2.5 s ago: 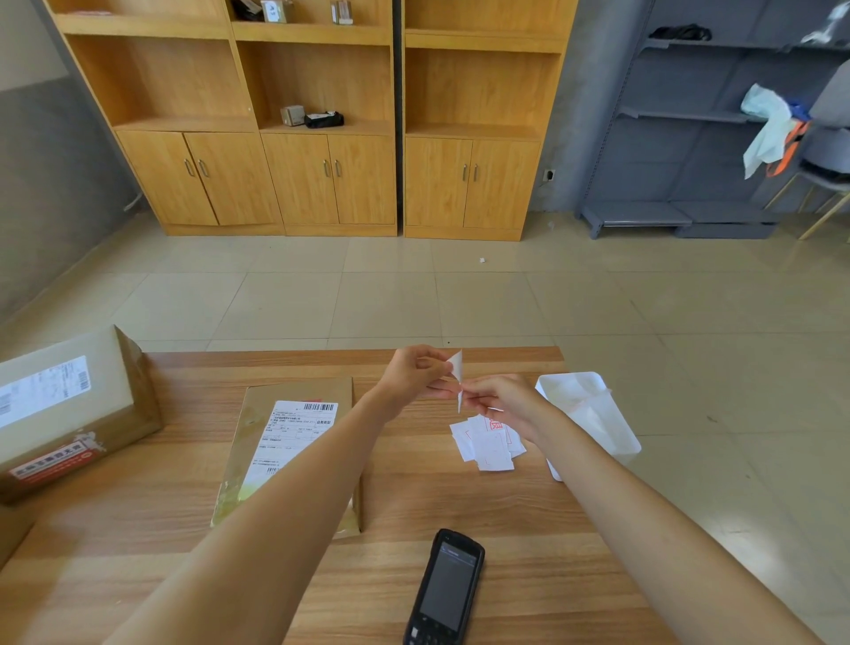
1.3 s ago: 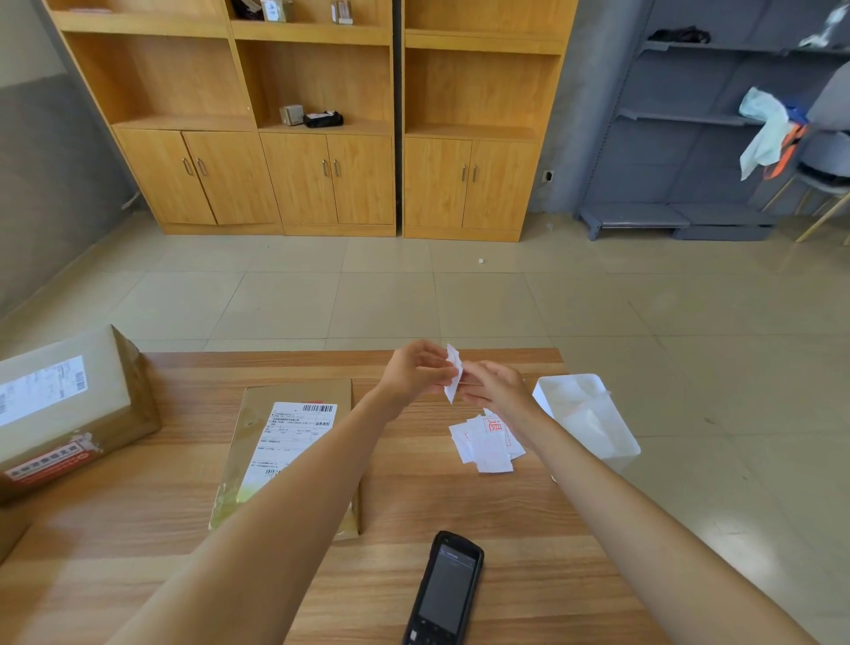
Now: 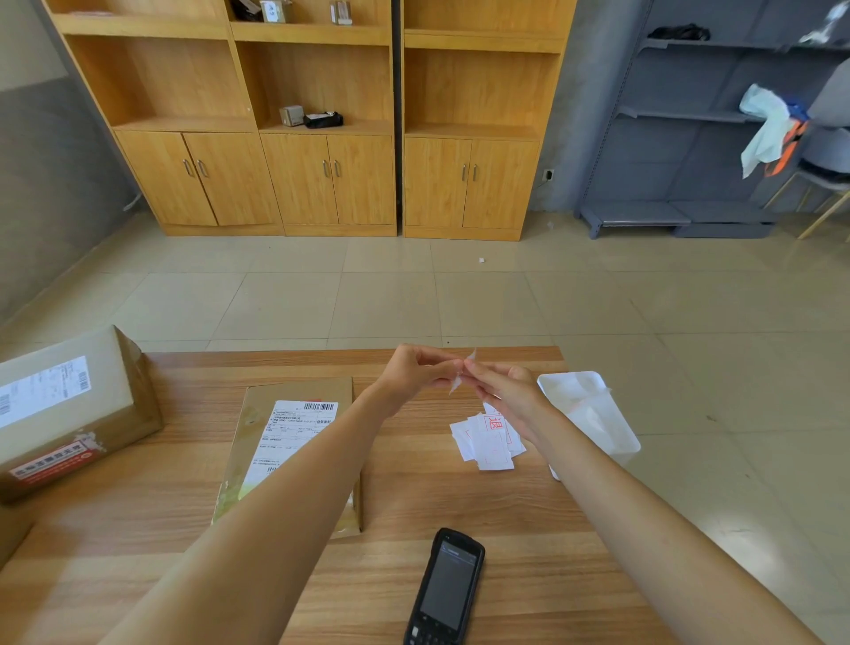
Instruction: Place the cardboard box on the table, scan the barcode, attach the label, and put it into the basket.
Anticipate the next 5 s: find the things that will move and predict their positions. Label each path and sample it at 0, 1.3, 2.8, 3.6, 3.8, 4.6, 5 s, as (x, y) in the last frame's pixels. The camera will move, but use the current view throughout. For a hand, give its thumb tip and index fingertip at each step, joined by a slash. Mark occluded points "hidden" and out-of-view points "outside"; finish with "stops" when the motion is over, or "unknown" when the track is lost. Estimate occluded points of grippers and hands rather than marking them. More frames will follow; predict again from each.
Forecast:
white label with red stamp: (461, 372) (456, 358) (454, 363) (443, 345) (440, 345) (450, 335) (453, 347)
left hand: (462, 365)/(465, 365) (446, 377)/(428, 350) (452, 367)/(423, 349) (450, 355)/(460, 365) (450, 356)/(460, 365) (442, 351)/(452, 365) (452, 361)/(461, 369)
right hand: (465, 362)/(457, 364) (470, 368)/(464, 367) (463, 383)/(474, 358) (451, 360)/(456, 359) (455, 358)/(457, 357) (464, 366)/(457, 356) (451, 365)/(454, 354)

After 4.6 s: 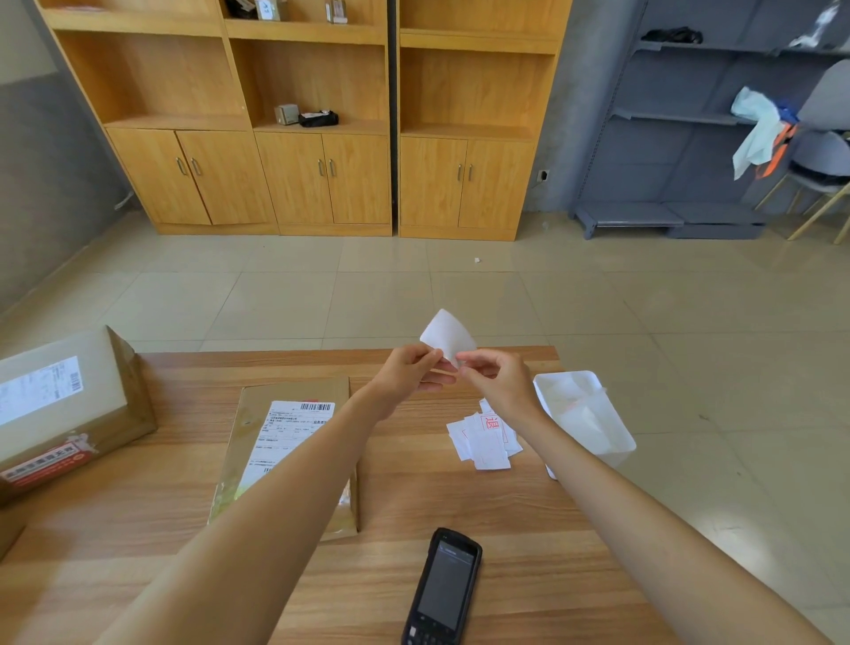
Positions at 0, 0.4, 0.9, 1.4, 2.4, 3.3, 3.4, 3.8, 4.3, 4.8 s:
white label with red stamp: (448, 335) (451, 347) (449, 342) (444, 354) (460, 396) (452, 396) (451, 396) (450, 396) (453, 396) (459, 375)
left hand: (440, 351)/(450, 365) (450, 361)/(459, 369) (450, 353)/(460, 364) (453, 362)/(457, 371) (459, 375)/(462, 378) (458, 370)/(462, 375) (458, 370)/(460, 377) stops

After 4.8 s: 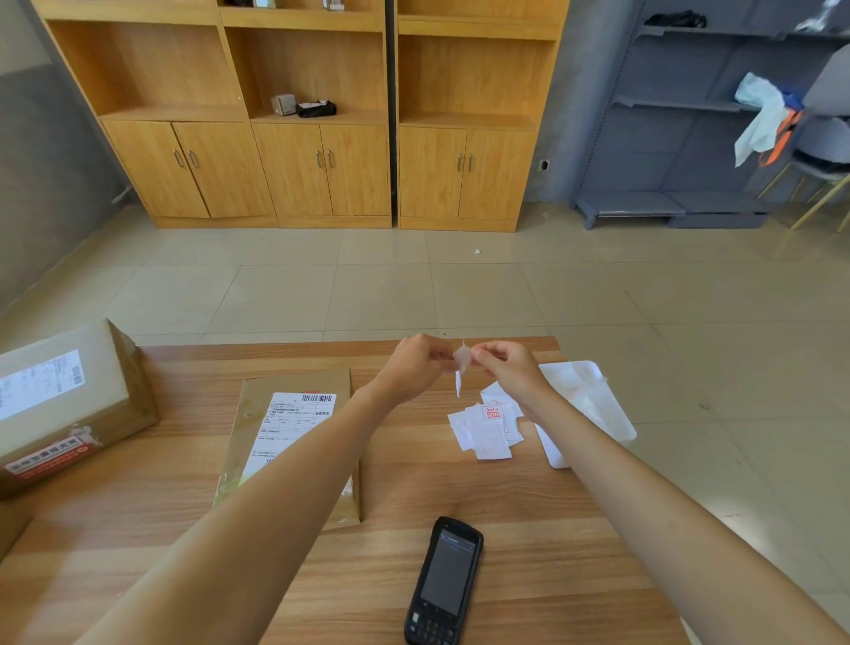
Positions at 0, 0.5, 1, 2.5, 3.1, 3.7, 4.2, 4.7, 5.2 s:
white label with red stamp: (460, 364) (451, 343) (435, 355) (318, 440) (309, 473) (310, 473) (304, 474) (289, 472) (289, 472)
label backing paper: (465, 359) (483, 341) (566, 355) hidden hidden hidden hidden hidden hidden
left hand: (454, 362)/(455, 369) (434, 353)/(435, 363) (414, 365)/(419, 375) (303, 453)/(288, 421) (305, 473)/(283, 440) (307, 470)/(292, 444) (317, 467)/(318, 429) (287, 490)/(282, 464) (268, 463)/(243, 447)
right hand: (474, 350)/(466, 354) (508, 344)/(501, 346) (585, 356)/(580, 355) (355, 433)/(355, 418) (357, 464)/(357, 446) (355, 464)/(357, 451) (325, 469)/(334, 442) (319, 505)/(351, 449) (320, 447)/(360, 437)

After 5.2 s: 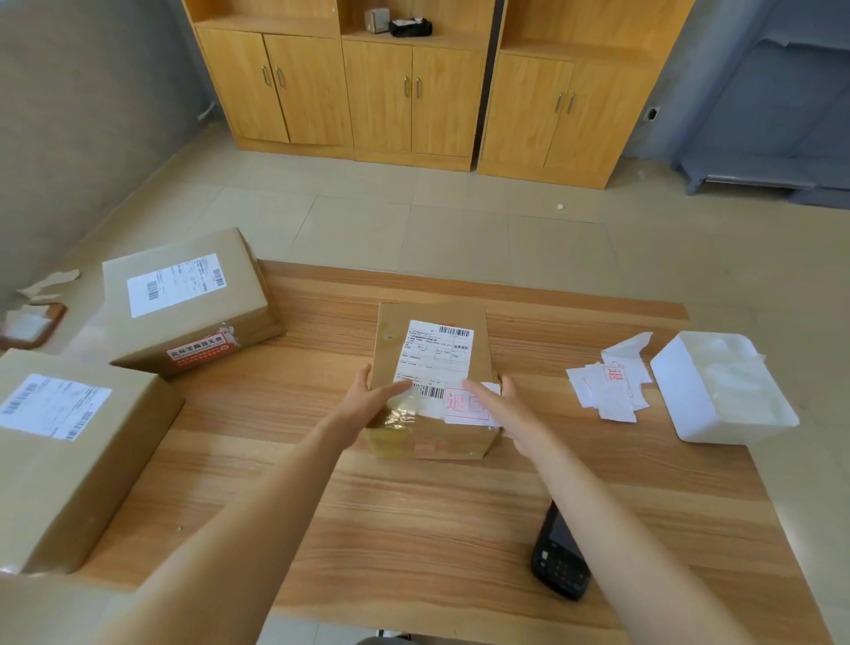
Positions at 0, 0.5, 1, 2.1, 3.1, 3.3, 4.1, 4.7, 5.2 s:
small taped cardboard box: (432, 375) (415, 361) (264, 364) outside outside outside outside outside outside
left hand: (411, 388)/(377, 368) (399, 375)/(364, 359) (248, 402)/(180, 400) outside outside outside outside outside outside
right hand: (462, 380)/(491, 377) (441, 372)/(458, 371) (304, 370)/(325, 348) outside outside outside outside outside outside

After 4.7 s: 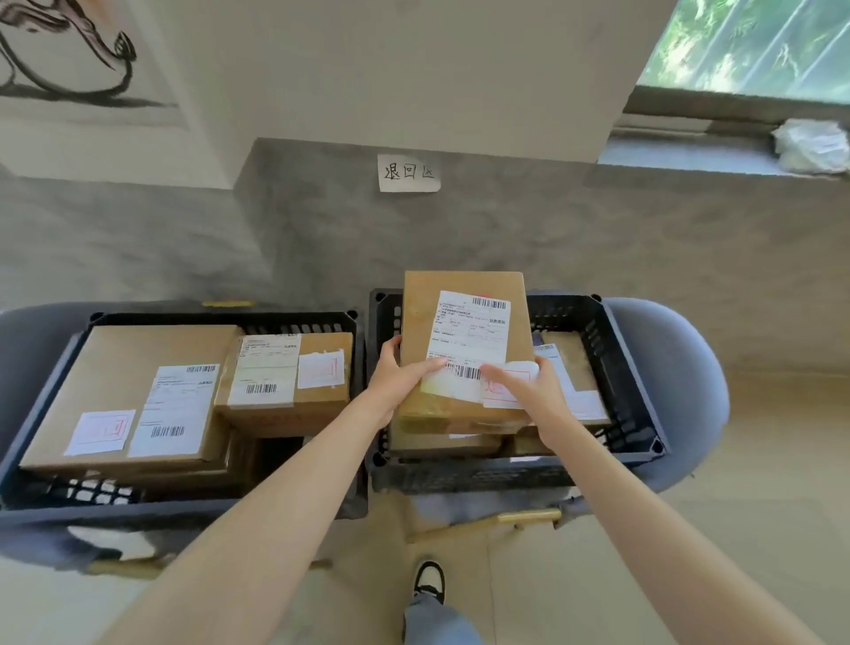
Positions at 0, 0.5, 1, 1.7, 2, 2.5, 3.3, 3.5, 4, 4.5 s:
small taped cardboard box: (465, 348) (443, 371) (441, 375) (447, 377) (447, 377) (447, 377) hidden hidden hidden hidden
left hand: (446, 357)/(402, 336) (430, 374)/(395, 369) (430, 377)/(396, 371) (446, 324)/(420, 298) (470, 298)/(460, 248) outside/(766, 516) unknown
right hand: (481, 365)/(518, 353) (458, 381)/(484, 369) (454, 386)/(480, 372) (486, 334)/(524, 307) (558, 323)/(622, 283) outside unknown

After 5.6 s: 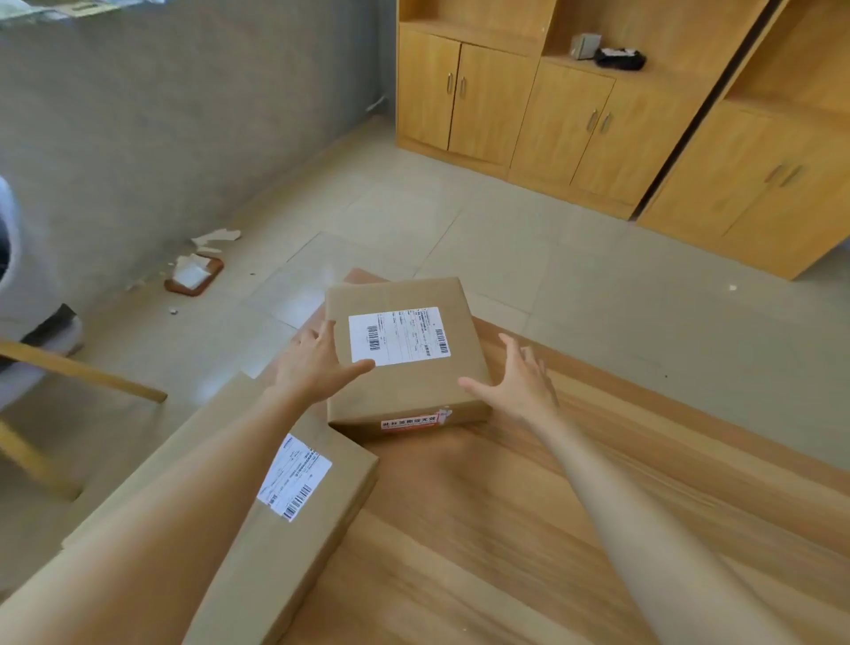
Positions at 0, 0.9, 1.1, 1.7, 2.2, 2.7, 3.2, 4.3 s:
cardboard box with red side sticker: (404, 351) (445, 331) (509, 346) (657, 583) (644, 592) (652, 608) (633, 590) (676, 573)
left hand: (373, 360)/(329, 317) (422, 353)/(369, 324) (484, 372)/(420, 333) (647, 629)/(539, 538) (634, 636)/(525, 554) (647, 558)/(604, 444) (637, 542)/(590, 468) (649, 558)/(564, 505)
right hand: (459, 379)/(505, 331) (476, 350)/(518, 323) (548, 370)/(593, 336) (723, 637)/(742, 569) (706, 641)/(732, 563) outside (666, 641)/outside (753, 596)/(803, 589)

